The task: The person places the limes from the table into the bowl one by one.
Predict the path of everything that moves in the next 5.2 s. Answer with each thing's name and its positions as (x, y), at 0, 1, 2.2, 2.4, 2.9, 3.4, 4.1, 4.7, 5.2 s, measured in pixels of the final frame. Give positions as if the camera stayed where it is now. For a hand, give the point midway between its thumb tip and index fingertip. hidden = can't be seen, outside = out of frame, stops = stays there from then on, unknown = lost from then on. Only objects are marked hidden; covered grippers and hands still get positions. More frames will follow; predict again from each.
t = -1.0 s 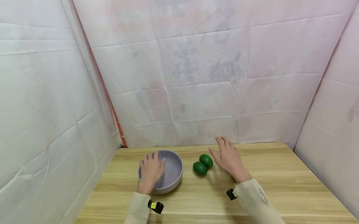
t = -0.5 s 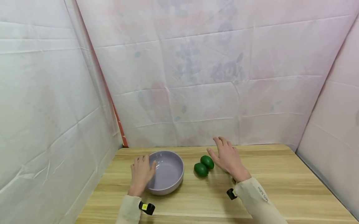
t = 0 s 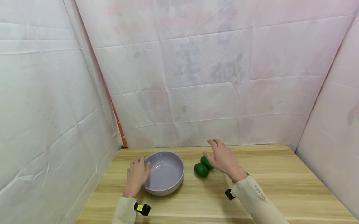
green lime: (201, 170) (201, 170) (201, 170) (201, 170) (199, 169) (199, 169) (196, 170) (195, 168) (195, 163)
right hand: (212, 148) (204, 155) (200, 166) (200, 167) (200, 171) (201, 174) (199, 175) (197, 171) (197, 164)

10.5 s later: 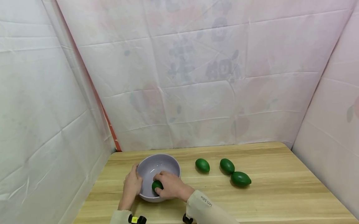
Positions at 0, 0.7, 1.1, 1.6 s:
right hand: (159, 188) (159, 182) (164, 168) (179, 152)

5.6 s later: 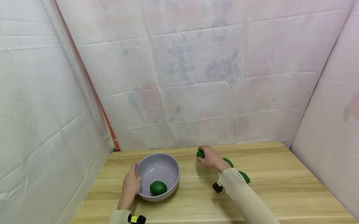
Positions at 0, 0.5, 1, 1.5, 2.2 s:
green lime: (202, 155) (203, 151) (204, 145) (204, 138) (198, 132)
right hand: (203, 155) (204, 151) (206, 145) (205, 138) (199, 131)

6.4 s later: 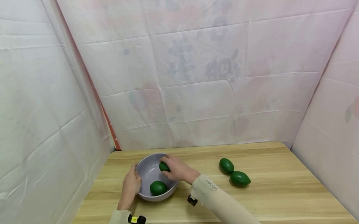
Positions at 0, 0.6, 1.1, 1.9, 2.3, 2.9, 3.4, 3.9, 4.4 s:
green lime: (165, 167) (165, 170) (164, 172) (166, 174) stops
right hand: (165, 170) (164, 173) (164, 175) (165, 178) (166, 179) (166, 179) (165, 177) (165, 172) (167, 163)

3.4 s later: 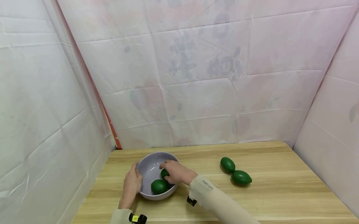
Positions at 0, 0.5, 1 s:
right hand: (166, 176) (166, 171) (168, 161)

